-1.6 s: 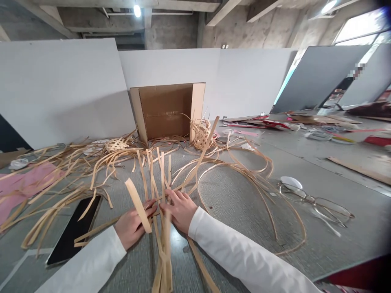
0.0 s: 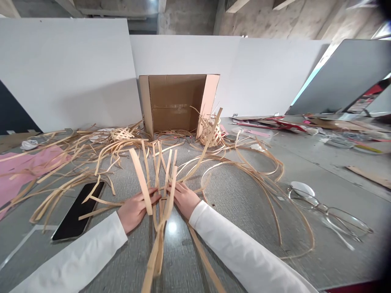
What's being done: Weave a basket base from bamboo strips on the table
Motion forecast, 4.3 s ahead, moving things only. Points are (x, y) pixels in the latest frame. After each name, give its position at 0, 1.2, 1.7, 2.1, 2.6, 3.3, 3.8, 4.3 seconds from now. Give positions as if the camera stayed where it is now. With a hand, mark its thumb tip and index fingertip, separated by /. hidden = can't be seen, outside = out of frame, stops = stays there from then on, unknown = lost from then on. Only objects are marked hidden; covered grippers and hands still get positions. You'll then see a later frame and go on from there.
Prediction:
left hand: (149, 202)/(161, 195) (148, 198)/(156, 199) (148, 198)/(154, 199) (147, 200)/(152, 204) (146, 203)/(149, 208) (147, 210)/(158, 197) (153, 213)/(165, 195) (156, 214)/(170, 202)
right hand: (169, 195)/(164, 189) (169, 196)/(161, 191) (166, 200)/(162, 194) (165, 197)/(161, 193) (167, 199)/(164, 197) (170, 209)/(168, 198) (168, 209)/(166, 190) (167, 208)/(168, 185)

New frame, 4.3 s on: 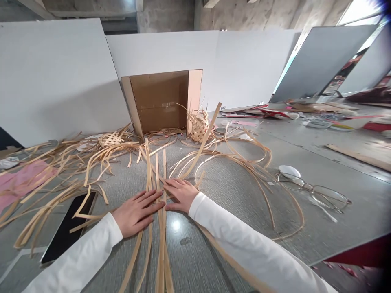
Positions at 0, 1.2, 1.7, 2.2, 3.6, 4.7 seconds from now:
left hand: (152, 218)/(166, 203) (153, 217)/(165, 203) (153, 216)/(165, 202) (153, 217)/(165, 202) (149, 200)/(156, 194) (143, 200)/(148, 193)
right hand: (164, 210)/(163, 187) (169, 208)/(169, 184) (166, 210)/(165, 185) (165, 210)/(160, 188) (165, 195)/(162, 192) (164, 192)/(161, 191)

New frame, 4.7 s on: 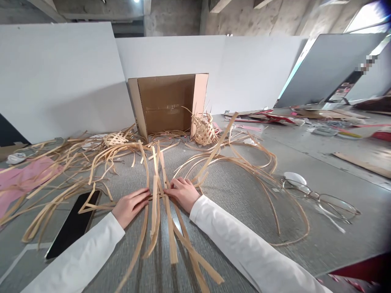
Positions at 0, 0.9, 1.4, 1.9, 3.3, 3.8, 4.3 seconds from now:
left hand: (146, 200)/(151, 194) (145, 200)/(153, 194) (147, 200)/(155, 192) (146, 203)/(158, 194) (153, 207)/(157, 191) (155, 205)/(157, 190) (156, 206)/(157, 193)

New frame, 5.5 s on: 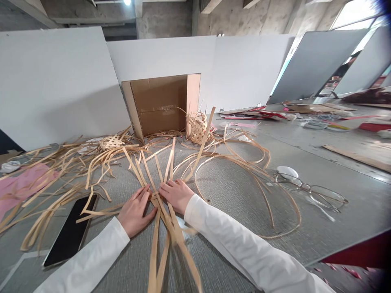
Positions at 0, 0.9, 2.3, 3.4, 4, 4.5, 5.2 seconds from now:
left hand: (155, 206)/(154, 195) (155, 206)/(154, 195) (151, 204)/(157, 197) (158, 205)/(162, 188) (158, 205)/(167, 193) stops
right hand: (164, 197)/(161, 191) (162, 196)/(157, 191) (163, 197)/(157, 193) (166, 204)/(163, 184) (166, 204)/(162, 186) (167, 209)/(163, 182) (165, 208)/(159, 183)

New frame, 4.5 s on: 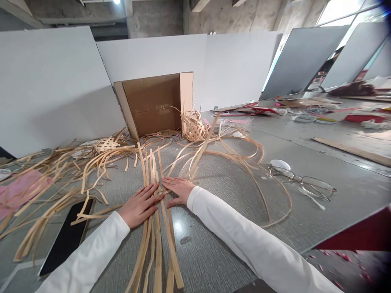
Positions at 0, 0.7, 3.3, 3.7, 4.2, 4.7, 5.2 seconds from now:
woven bamboo strip base: (158, 194) (158, 194) (158, 194) (154, 197) (154, 199) (151, 200) (151, 200)
long curved bamboo strip: (233, 160) (233, 160) hidden (186, 154) (155, 199) (138, 197) (148, 201)
left hand: (157, 206)/(164, 196) (156, 205)/(165, 194) (148, 198)/(157, 188) (138, 206)/(147, 198) (143, 211)/(149, 201) (133, 199)/(139, 197) (135, 199)/(139, 198)

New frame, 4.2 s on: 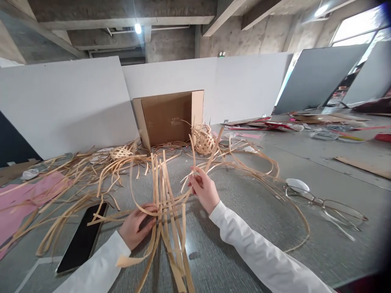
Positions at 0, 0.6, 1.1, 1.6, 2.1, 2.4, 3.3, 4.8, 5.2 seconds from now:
long curved bamboo strip: (165, 208) (149, 204) (159, 209) (152, 207) (154, 210) (154, 211) (153, 213) (162, 215) (160, 218)
left hand: (153, 219)/(159, 210) (145, 206)/(149, 205) (146, 206)/(149, 206) (151, 210)/(153, 209) (156, 215)/(159, 215) (157, 218)/(161, 216) (155, 220)/(158, 211) (155, 219)/(162, 217) (156, 219)/(164, 218)
right hand: (189, 176)/(189, 169) (190, 181)/(195, 175) (191, 177)/(200, 189) (162, 215)/(161, 208) (162, 223)/(160, 213) (161, 232)/(161, 215) (159, 231)/(158, 219) (178, 211)/(174, 210) (175, 211)/(166, 210)

